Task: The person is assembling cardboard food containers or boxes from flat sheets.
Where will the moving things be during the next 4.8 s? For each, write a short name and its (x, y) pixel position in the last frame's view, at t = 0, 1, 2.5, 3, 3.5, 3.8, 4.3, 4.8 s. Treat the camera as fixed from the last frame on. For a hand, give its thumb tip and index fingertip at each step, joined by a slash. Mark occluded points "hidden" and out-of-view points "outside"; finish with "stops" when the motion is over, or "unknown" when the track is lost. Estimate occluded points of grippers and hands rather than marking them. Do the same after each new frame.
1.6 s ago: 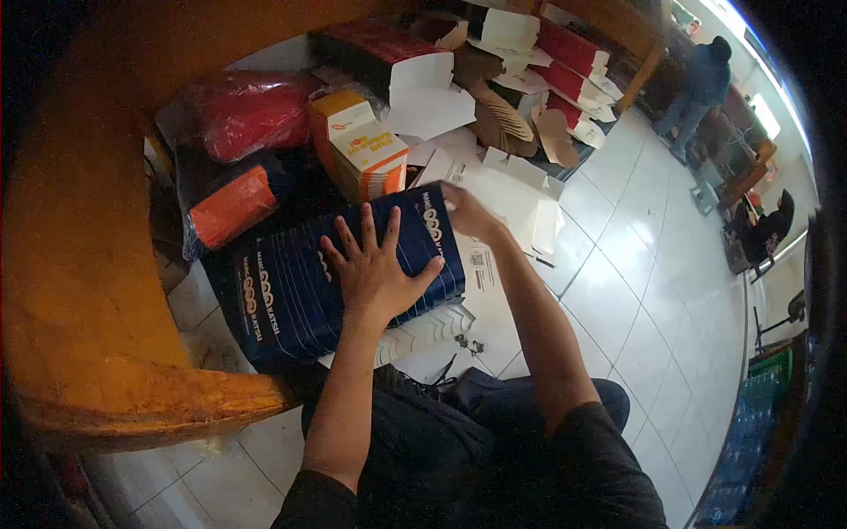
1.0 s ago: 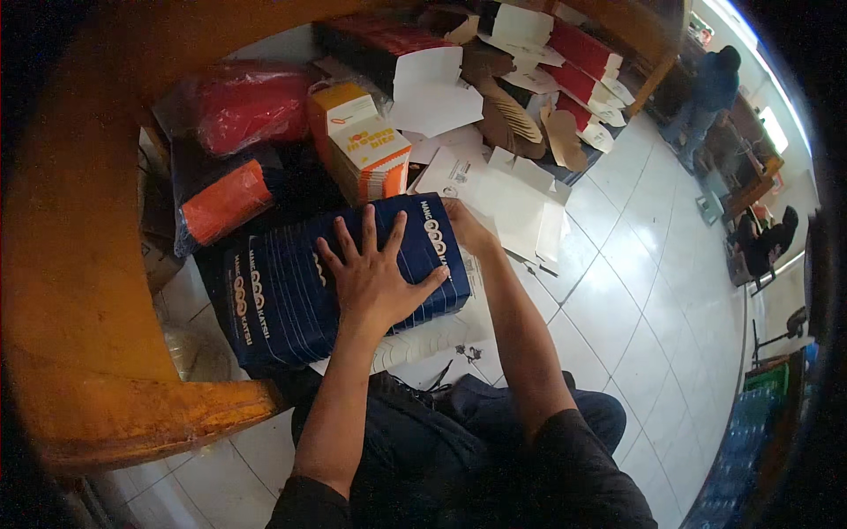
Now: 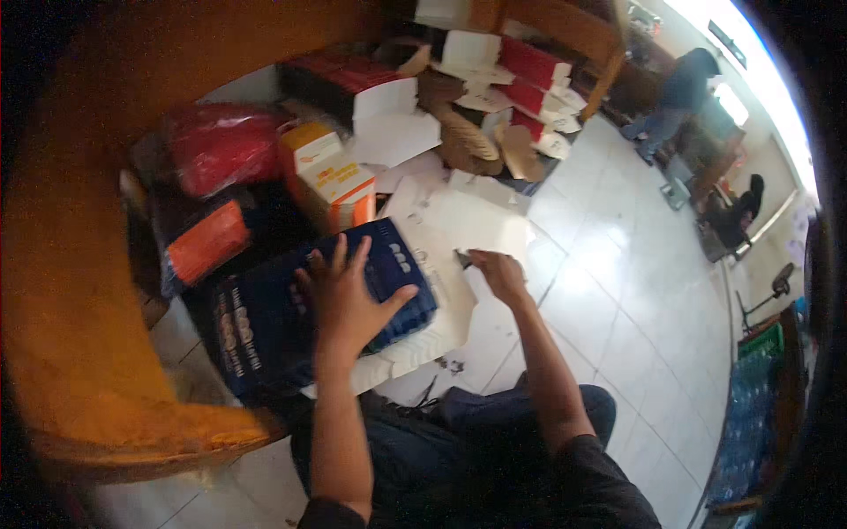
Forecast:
navy and orange cardboard food box: (484, 225) (452, 210) (557, 241) (577, 234) (525, 263) (517, 277) (592, 247) (550, 272)
left hand: (415, 294)/(363, 241) (301, 517)/outside (397, 514)/(606, 439) (444, 422)/(504, 280) (444, 313)/(438, 287) (427, 319)/(439, 303) (514, 371)/(478, 298) (424, 316)/(441, 303)
right hand: (476, 265)/(473, 256) (490, 198)/(485, 186) (593, 300)/(595, 288) (591, 311)/(593, 297) (565, 318)/(594, 301) (559, 314)/(558, 302) (550, 349)/(553, 325) (479, 398)/(521, 386)

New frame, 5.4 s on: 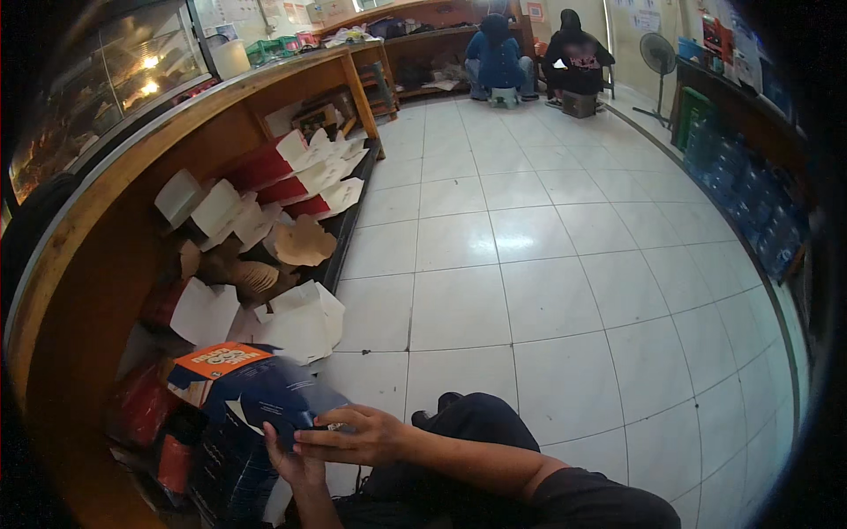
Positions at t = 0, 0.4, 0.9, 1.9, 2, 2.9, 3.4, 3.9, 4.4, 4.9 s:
navy and orange cardboard food box: (262, 394) (259, 404) (254, 426) (266, 410) (266, 410) (281, 380) (270, 435) (271, 422) (284, 398) (268, 404)
left hand: (262, 425)/(287, 407) (263, 439)/(279, 415) (280, 451)/(292, 428) (274, 432)/(294, 412) (274, 432)/(295, 412) (285, 450)/(266, 420) (319, 440)/(303, 423) (317, 434)/(300, 410) (306, 447)/(292, 416) (305, 458)/(295, 419)
right hand: (328, 450)/(302, 450) (322, 466)/(293, 453) (323, 464)/(302, 448) (319, 455)/(310, 448) (318, 453)/(311, 444) (340, 464)/(308, 429) (324, 464)/(311, 427) (321, 435)/(294, 411) (346, 461)/(314, 414) (341, 496)/(296, 447)

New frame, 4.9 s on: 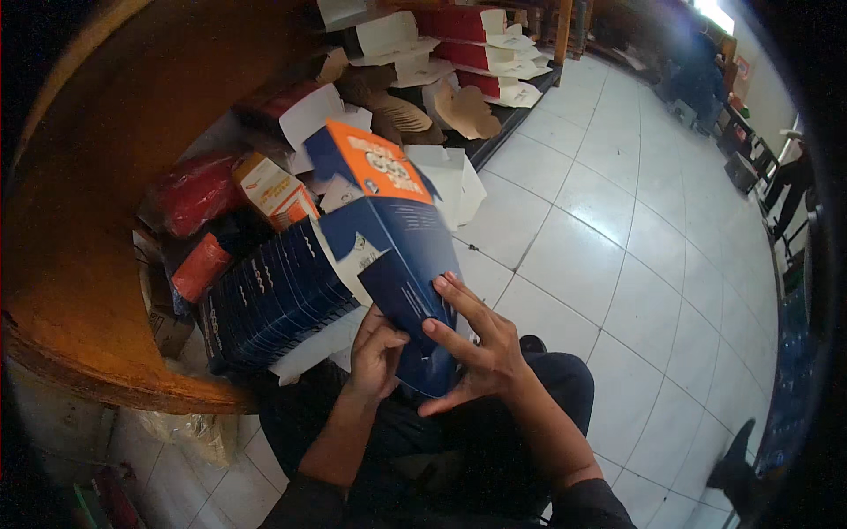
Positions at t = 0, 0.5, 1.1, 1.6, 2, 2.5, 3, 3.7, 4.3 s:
navy and orange cardboard food box: (394, 254) (390, 273) (358, 266) (379, 264) (402, 277) (445, 304) (453, 321) (462, 317) (442, 291)
left hand: (399, 337)/(409, 285) (375, 296)/(396, 273) (371, 305)/(402, 289) (383, 295)/(410, 279) (396, 299)/(396, 284) (443, 332)/(430, 323) (434, 316)/(424, 312) (424, 313)/(393, 257) (358, 298)/(347, 266)
right hand: (418, 403)/(418, 326) (417, 362)/(415, 317) (420, 347)/(418, 317) (423, 332)/(417, 310) (439, 344)/(463, 289) (467, 304)/(492, 247) (477, 310)/(505, 300) (441, 331)/(452, 305) (481, 304)/(495, 294)

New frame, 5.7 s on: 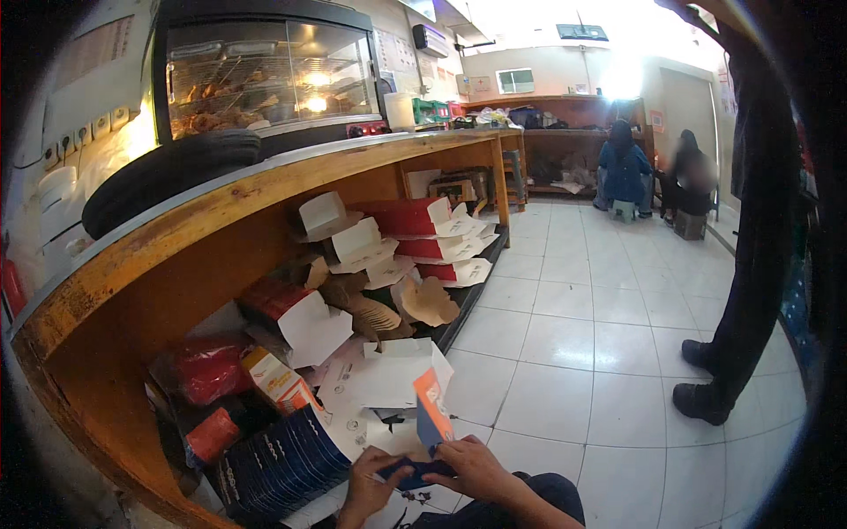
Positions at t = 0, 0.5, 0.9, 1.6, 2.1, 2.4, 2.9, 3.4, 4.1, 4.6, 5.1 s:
navy and orange cardboard food box: (417, 443) (417, 450) (421, 455) (431, 459) (438, 461) (477, 459) (495, 455) (477, 482) (466, 508) (449, 502) (450, 500)
left hand: (410, 467)/(401, 450) (413, 479)/(408, 449) (430, 500)/(411, 467) (488, 490)/(485, 466) (455, 512)/(461, 501) (460, 507)/(434, 475) (452, 493)/(415, 453) (447, 517)/(429, 508) outside outside/(483, 497) outside/(476, 508)
right hand: (426, 480)/(437, 460) (423, 479)/(436, 461) (417, 477)/(430, 463) (441, 494)/(443, 485) (449, 515)/(463, 492) (486, 499)/(502, 475) (568, 486)/(538, 458) (568, 478)/(535, 465) outside/(514, 528) outside/(481, 522) outside

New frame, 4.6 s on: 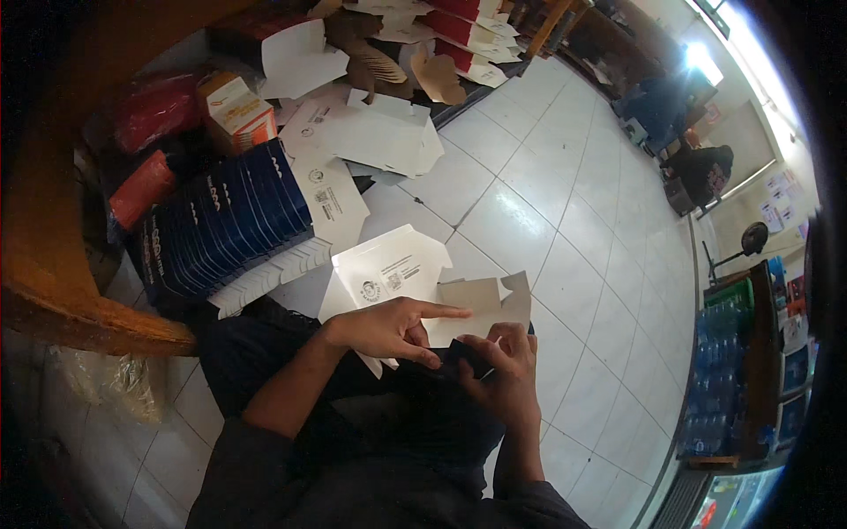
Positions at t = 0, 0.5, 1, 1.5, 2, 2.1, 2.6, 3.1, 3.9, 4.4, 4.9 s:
navy and orange cardboard food box: (430, 304) (431, 301) (466, 307) (477, 289) (461, 255) (455, 256) (377, 207) (372, 217) (314, 182) (318, 187) (322, 187)
left hand: (431, 370)/(467, 310) (425, 377)/(457, 321) (412, 315)/(418, 275) (428, 320)/(424, 308) (456, 342)/(400, 226) (450, 322)/(390, 221) (361, 229)/(349, 207) (355, 225)/(360, 215) (287, 181)/(270, 150) unknown
right hand: (465, 366)/(464, 341) (440, 374)/(445, 360) (464, 362)/(488, 355) (460, 340)/(477, 342) (523, 287)/(511, 293) (527, 274)/(512, 273) (427, 289)/(434, 270) (392, 290)/(401, 262) (323, 215)/(309, 204) (299, 160)/(289, 152) (305, 139)/(292, 137)

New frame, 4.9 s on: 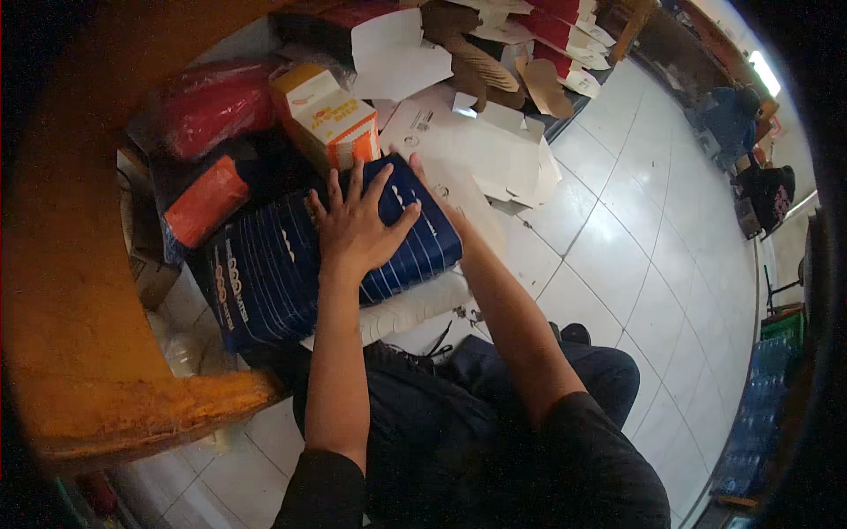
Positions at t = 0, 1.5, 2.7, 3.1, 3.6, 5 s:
navy and orange cardboard food box: (499, 152) (568, 119) (502, 230) (489, 225) (507, 242) (507, 238)
right hand: (419, 155)/(396, 148) (588, 169)/(588, 155) (506, 351)/(507, 340) (511, 386)/(522, 324) (522, 351)/(545, 317) (504, 323)/(533, 315)

